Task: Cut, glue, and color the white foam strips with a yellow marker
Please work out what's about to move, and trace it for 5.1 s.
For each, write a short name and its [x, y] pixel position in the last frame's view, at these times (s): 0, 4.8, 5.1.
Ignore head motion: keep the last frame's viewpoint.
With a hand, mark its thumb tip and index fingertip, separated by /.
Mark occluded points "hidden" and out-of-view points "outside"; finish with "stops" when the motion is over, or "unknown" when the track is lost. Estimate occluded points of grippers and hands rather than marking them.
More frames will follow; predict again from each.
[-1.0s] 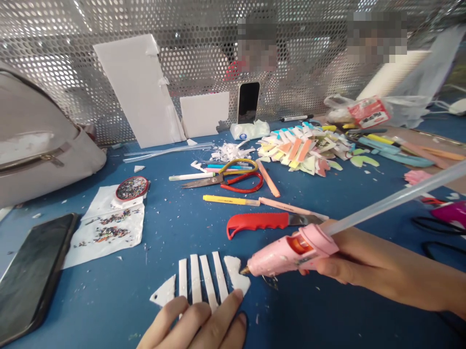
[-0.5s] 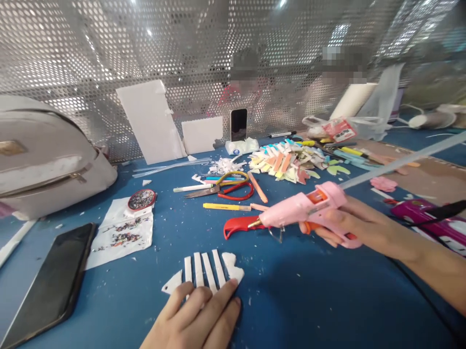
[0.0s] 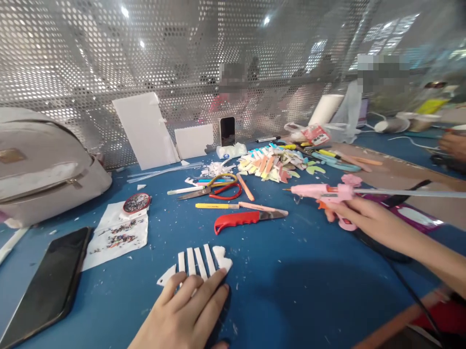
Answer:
right hand: [324, 201]/[331, 217] [232, 234]/[231, 233] [245, 221]/[239, 210]

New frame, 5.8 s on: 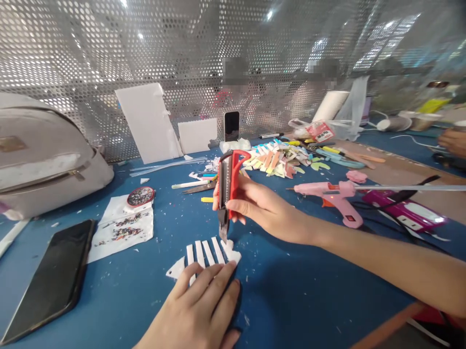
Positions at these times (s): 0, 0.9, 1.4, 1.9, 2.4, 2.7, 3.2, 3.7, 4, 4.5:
red utility knife: [229, 189] [221, 202] [222, 203] [228, 192] [227, 199] stops
left hand: [229, 309]/[239, 281] [246, 318]/[240, 282] [247, 318]/[241, 282] [241, 314]/[240, 281] [240, 317]/[239, 281] [243, 318]/[240, 284] [235, 315]/[239, 282] [242, 318]/[239, 282] [240, 317]/[239, 283] [245, 318]/[241, 282]
right hand: [222, 200]/[219, 202] [214, 213]/[215, 208] [214, 213]/[212, 208] [221, 199]/[221, 201] [220, 212]/[223, 210] stops

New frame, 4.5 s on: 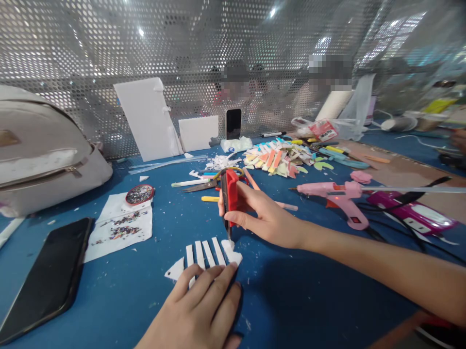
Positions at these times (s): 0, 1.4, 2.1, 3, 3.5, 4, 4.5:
red utility knife: [229, 200] [229, 200] [230, 198] [230, 196] [230, 201] [230, 201] [229, 215]
right hand: [222, 214]/[226, 209] [221, 214]/[224, 208] [221, 212]/[222, 206] [227, 205]/[217, 212] [229, 214]/[217, 229] [230, 214]/[218, 224] [226, 227]/[213, 228]

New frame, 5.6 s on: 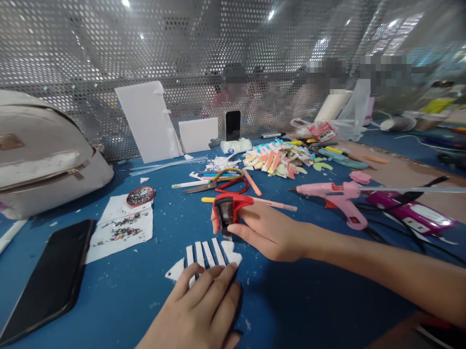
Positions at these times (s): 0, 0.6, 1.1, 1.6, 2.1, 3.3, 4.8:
pink hot glue gun: [336, 195] [336, 195] [336, 195] [336, 195] [336, 195] [259, 210] [262, 212]
red utility knife: [227, 212] [227, 210] [224, 196] [242, 213] [236, 209] stops
left hand: [246, 323]/[241, 285] [245, 324]/[242, 284] [234, 317]/[241, 285] [239, 322]/[240, 283] [241, 317]/[242, 285] [228, 305]/[239, 284] [233, 310]/[240, 281]
right hand: [226, 226]/[217, 232] [227, 224]/[216, 224] [224, 211]/[222, 207] [256, 229]/[253, 216] [355, 226]/[369, 216] [266, 218]/[250, 210] [269, 220]/[260, 219]

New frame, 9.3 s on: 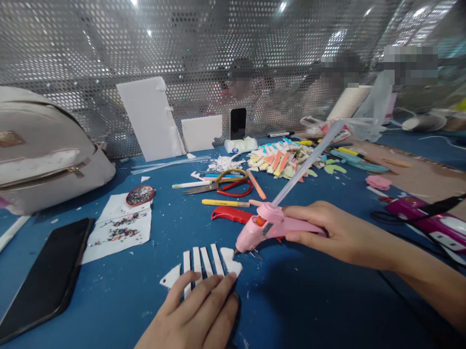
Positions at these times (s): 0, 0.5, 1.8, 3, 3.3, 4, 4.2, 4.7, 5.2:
pink hot glue gun: [272, 224] [266, 217] [262, 221] [260, 222] [259, 221] [259, 222] stops
left hand: [229, 329]/[237, 294] [230, 328]/[237, 295] [232, 331]/[237, 295] [233, 332]/[237, 296] [238, 337]/[237, 296] [241, 337]/[238, 295] [236, 333]/[237, 296] [238, 335]/[237, 295] [241, 335]/[236, 295]
right hand: [280, 236]/[261, 222] [274, 228]/[265, 226] [271, 230]/[260, 229] [269, 231]/[259, 231] [266, 231]/[255, 230] [268, 234]/[255, 231] [267, 233]/[256, 231] [270, 237]/[256, 233] [272, 234]/[255, 226]

